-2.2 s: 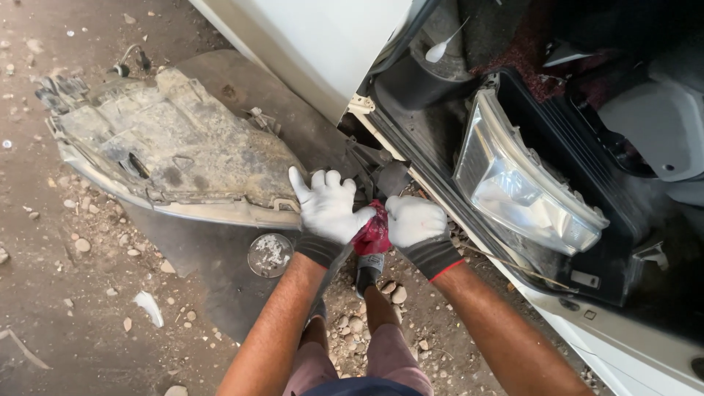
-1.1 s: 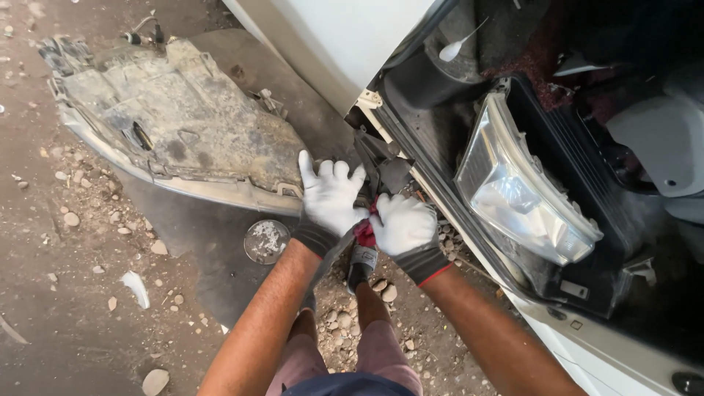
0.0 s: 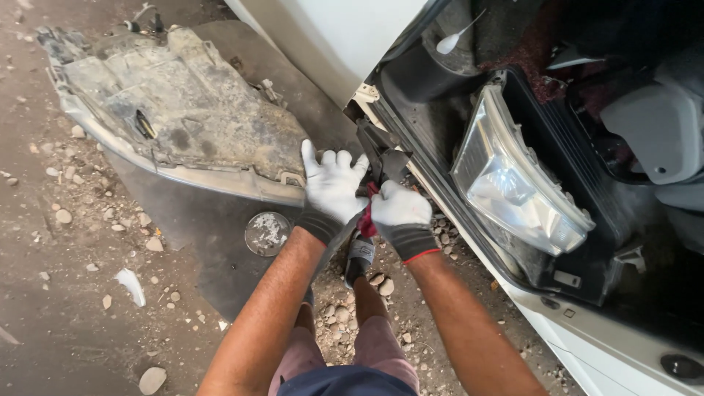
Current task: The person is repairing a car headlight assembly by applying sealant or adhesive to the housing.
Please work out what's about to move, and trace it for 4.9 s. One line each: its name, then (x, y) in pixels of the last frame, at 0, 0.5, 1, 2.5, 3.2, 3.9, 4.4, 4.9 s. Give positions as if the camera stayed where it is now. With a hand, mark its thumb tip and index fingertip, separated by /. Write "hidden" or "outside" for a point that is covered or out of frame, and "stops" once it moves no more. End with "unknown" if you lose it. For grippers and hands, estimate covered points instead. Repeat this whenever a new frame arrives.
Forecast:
red cloth rag: (367, 217) (373, 216) (402, 214) (402, 185) (387, 185) (380, 197) (410, 214) (397, 199)
left hand: (371, 203)/(364, 157) (374, 200)/(365, 155) (371, 203)/(363, 154) (384, 205)/(362, 159) (388, 205)/(362, 155) (382, 211)/(365, 161) (372, 208)/(365, 163) (371, 212)/(362, 167)
right hand: (373, 195)/(384, 199) (379, 197)/(387, 202) (430, 219)/(423, 217) (410, 178)/(407, 179) (393, 187)/(393, 184) (387, 199)/(389, 196) (429, 207)/(422, 202) (403, 184)/(397, 183)

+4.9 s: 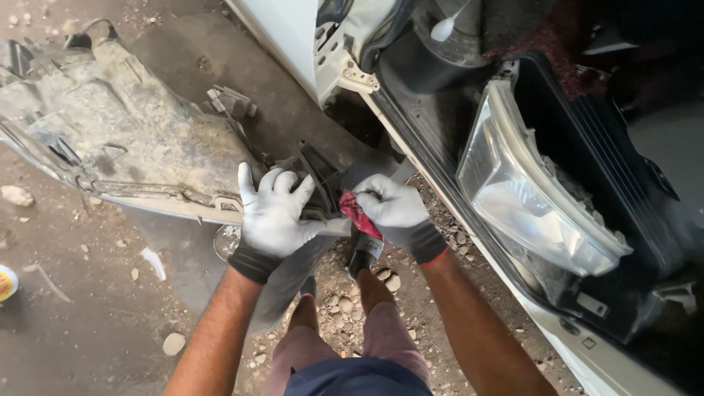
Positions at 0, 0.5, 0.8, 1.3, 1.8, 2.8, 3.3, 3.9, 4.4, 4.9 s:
red cloth rag: (357, 213) (311, 239) (308, 235) (305, 235) (315, 237) (343, 190) (324, 202) (333, 227) (355, 181) (343, 192)
long thin stick: hidden hidden (381, 264) (386, 300) hidden hidden hidden hidden (438, 187) (451, 200)
left hand: (322, 229)/(312, 179) (289, 226)/(294, 206) (298, 234)/(300, 213) (296, 223)/(297, 212) (299, 253)/(300, 237) (310, 231)/(302, 193) (304, 222)/(300, 190) (312, 225)/(307, 192) (319, 231)/(305, 183) (325, 228)/(309, 190)
right hand: (364, 198)/(360, 194) (325, 229)/(321, 221) (324, 228)/(318, 218) (314, 252)/(310, 244) (323, 239)/(321, 235) (314, 219)/(328, 216) (313, 210)/(329, 213) (340, 223)/(351, 226) (357, 203)/(364, 204) (337, 205)/(346, 203)

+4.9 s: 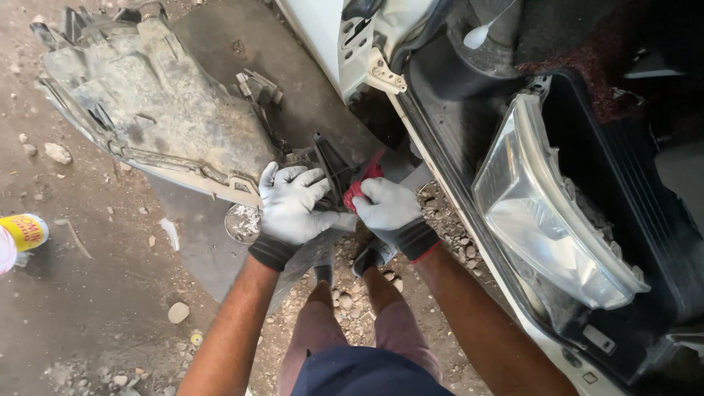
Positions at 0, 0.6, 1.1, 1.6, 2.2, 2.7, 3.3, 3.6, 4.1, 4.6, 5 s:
red cloth rag: (362, 185) (355, 175) (346, 194) (347, 199) (339, 193) (331, 199) (343, 197) (377, 205) (371, 207) (375, 189) (352, 200)
long thin stick: (469, 202) (484, 217) (462, 183) (478, 245) (465, 194) (447, 151) (461, 149) (540, 254) (501, 213) (498, 207) (487, 217)
left hand: (341, 219)/(329, 180) (343, 220)/(329, 179) (343, 218)/(331, 185) (339, 210)/(330, 190) (348, 216)/(330, 181) (290, 171)/(290, 173) (347, 212)/(325, 182) (353, 213)/(323, 172) (352, 214)/(331, 170) stops
right hand: (355, 197)/(363, 196) (342, 210)/(353, 199) (346, 204)/(359, 200) (341, 210)/(358, 202) (342, 201)/(356, 199) (334, 212)/(348, 206) (343, 207)/(354, 203) (386, 238)/(403, 236) (376, 196)/(388, 197) (380, 202)/(392, 203) (357, 208)/(369, 207)

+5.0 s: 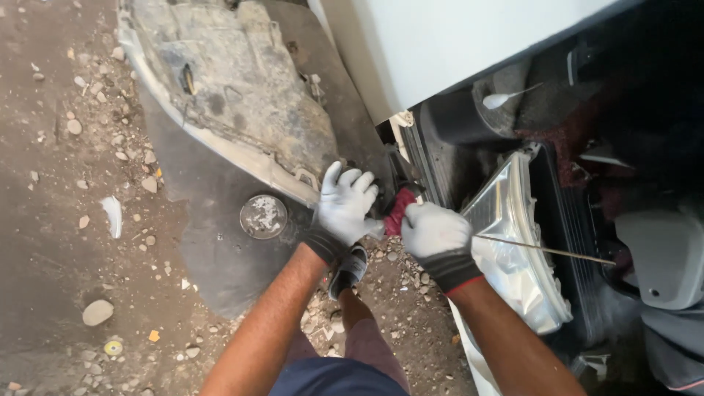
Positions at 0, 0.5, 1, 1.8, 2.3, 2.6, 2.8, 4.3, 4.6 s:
red cloth rag: (398, 211) (389, 217) (383, 217) (437, 257) (415, 225) (421, 224) (424, 219) (401, 240) (397, 230)
long thin stick: (523, 245) (513, 225) hidden hidden (506, 223) (519, 233) (513, 251) hidden hidden
left hand: (382, 226)/(370, 182) (367, 201)/(372, 192) (369, 203)/(374, 193) (379, 233)/(388, 204) (387, 233)/(367, 171) (385, 236)/(369, 173) stops
right hand: (402, 219)/(412, 221) (401, 219)/(408, 219) (378, 225)/(387, 230) (445, 280)/(442, 280) (421, 225)/(425, 229) (424, 230)/(431, 233) (428, 224)/(432, 225) (395, 252)/(393, 258) (389, 234)/(390, 245)

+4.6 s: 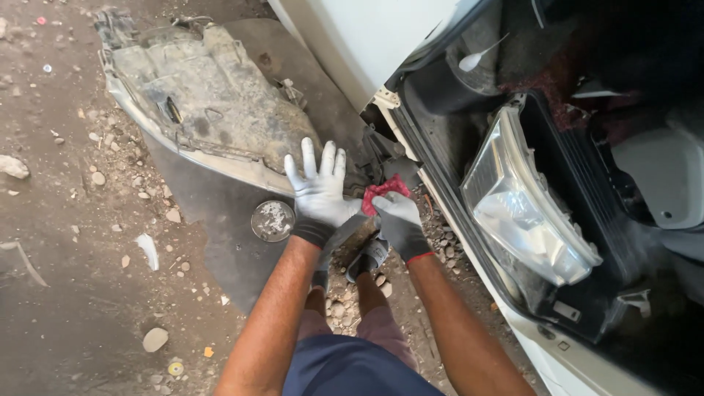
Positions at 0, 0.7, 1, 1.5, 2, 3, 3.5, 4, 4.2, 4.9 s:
red cloth rag: (383, 194) (346, 262) (325, 241) (332, 239) (343, 236) (387, 215) (374, 226) (402, 183) (472, 129) (532, 60)
long thin stick: hidden hidden hidden hidden hidden hidden (407, 238) (441, 201) (458, 183) (538, 97)
left hand: (370, 204)/(338, 148) (347, 207)/(345, 157) (350, 208)/(346, 158) (350, 206)/(344, 156) (353, 206)/(340, 158) (350, 182)/(336, 141) unknown
right hand: (376, 200)/(380, 209) (358, 263)/(366, 266) (326, 226)/(328, 222) (325, 223)/(330, 216) (366, 251)/(366, 245) (398, 236)/(399, 237) (374, 234)/(375, 237) (397, 206)/(392, 205) (473, 146)/(465, 141) (487, 73)/(501, 76)

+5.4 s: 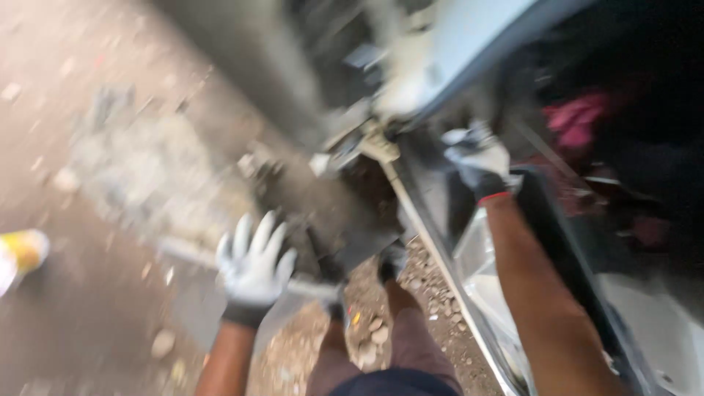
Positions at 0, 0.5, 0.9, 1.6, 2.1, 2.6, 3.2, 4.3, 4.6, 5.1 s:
small white glue bottle with thin nozzle: (453, 136) (470, 158) (390, 323) (334, 359) (329, 362) (323, 353) (319, 347) (343, 322) (340, 326) (338, 327)
left hand: (290, 252)/(279, 225) (297, 263)/(276, 227) (285, 265)/(272, 229) (284, 253)/(280, 223) (283, 252)/(280, 223) (282, 248)/(282, 221) (280, 248)/(280, 220) stops
right hand: (448, 149)/(455, 133) (461, 159)/(462, 156) (399, 318)/(395, 310) (372, 344)/(373, 325) (368, 343)/(367, 326) (362, 327)/(367, 322) (358, 321)/(361, 315) (381, 302)/(384, 295) (378, 304)/(382, 301) (377, 304)/(380, 300)

